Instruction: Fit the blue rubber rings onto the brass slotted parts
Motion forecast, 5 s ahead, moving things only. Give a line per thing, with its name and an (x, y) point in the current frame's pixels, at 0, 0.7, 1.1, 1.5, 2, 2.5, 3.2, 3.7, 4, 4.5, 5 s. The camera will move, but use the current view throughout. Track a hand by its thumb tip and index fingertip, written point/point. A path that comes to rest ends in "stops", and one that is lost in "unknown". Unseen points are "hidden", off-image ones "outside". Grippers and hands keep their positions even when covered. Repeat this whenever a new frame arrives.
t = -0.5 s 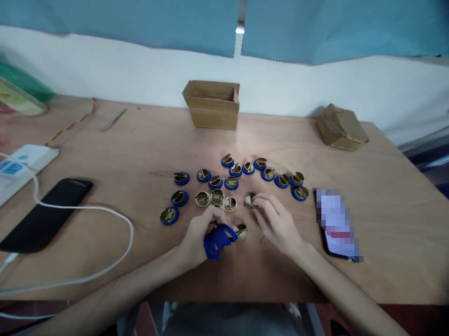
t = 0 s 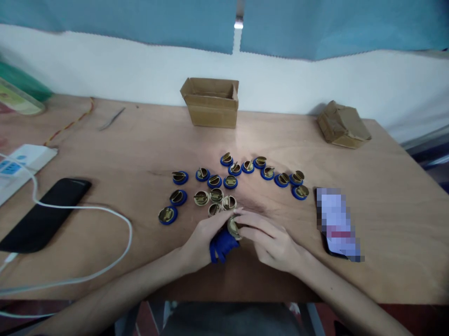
stack of blue rubber rings: (223, 245) (222, 244) (222, 244) (224, 247) (226, 251) (224, 246) (224, 248) (223, 253) (223, 249) (217, 247) (212, 252)
brass slotted part: (235, 227) (237, 227) (237, 227) (240, 227) (242, 230) (240, 227) (236, 227) (239, 233) (245, 228) (258, 195) (250, 199)
left hand: (236, 240)/(243, 210) (231, 235)/(240, 216) (232, 236)/(239, 217) (234, 237)/(242, 217) (233, 240)/(246, 220) (235, 241)/(241, 217) (232, 236)/(240, 217) (228, 241)/(244, 227) (226, 237)/(243, 223) (211, 233)/(232, 234) (202, 240)/(218, 248)
right hand: (256, 230)/(235, 233) (241, 238)/(239, 237) (245, 231)/(240, 233) (243, 232)/(248, 250) (244, 239)/(258, 251) (247, 240)/(259, 251) (261, 208)/(268, 220) (236, 245)/(239, 227) (245, 236)/(243, 221) (255, 201)/(261, 194) (249, 204)/(252, 197)

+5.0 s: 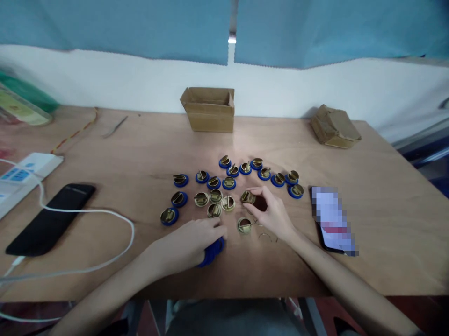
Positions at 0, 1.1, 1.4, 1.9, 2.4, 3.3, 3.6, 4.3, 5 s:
brass slotted part: (278, 178) (278, 178) (278, 178) (277, 179) (269, 183) (228, 214) (235, 225) (237, 232) (239, 228)
blue rubber ring: (277, 182) (277, 182) (277, 182) (274, 180) (267, 186) (227, 208) (234, 221) (237, 225) (239, 225)
left hand: (203, 239)/(218, 246) (219, 215)/(226, 209) (212, 190)/(219, 192) (215, 198)/(224, 195) (214, 196)/(224, 193) (227, 221)/(235, 200) (235, 233)/(243, 214) (242, 245)/(247, 216) (240, 237)/(246, 215)
right hand: (246, 203)/(249, 197) (246, 205)/(247, 196) (247, 203)/(247, 193) (278, 181)/(272, 173) (276, 182)/(269, 180) (240, 233)/(232, 222) (245, 228)/(241, 213) (250, 232)/(245, 222) (249, 228)/(246, 222)

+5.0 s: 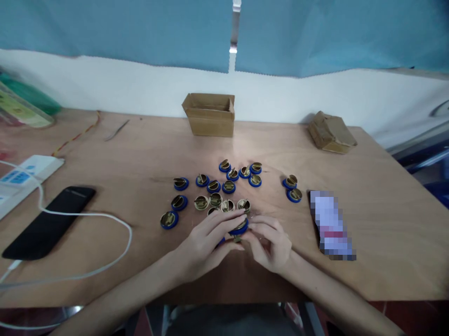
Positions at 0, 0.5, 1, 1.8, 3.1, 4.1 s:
brass slotted part: (239, 231) (239, 232) (234, 212) (241, 223) (251, 213) (239, 227)
blue rubber ring: (239, 229) (239, 227) (234, 213) (239, 234) (210, 246) hidden
left hand: (240, 241)/(246, 219) (241, 240)/(246, 217) (226, 212)/(231, 200) (229, 226)/(239, 230) (222, 233)/(222, 230) (235, 232)/(249, 221)
right hand: (248, 232)/(246, 226) (250, 230)/(245, 231) (230, 261)/(227, 268) (251, 219)/(248, 228) (258, 208)/(254, 212) (243, 232)/(241, 233)

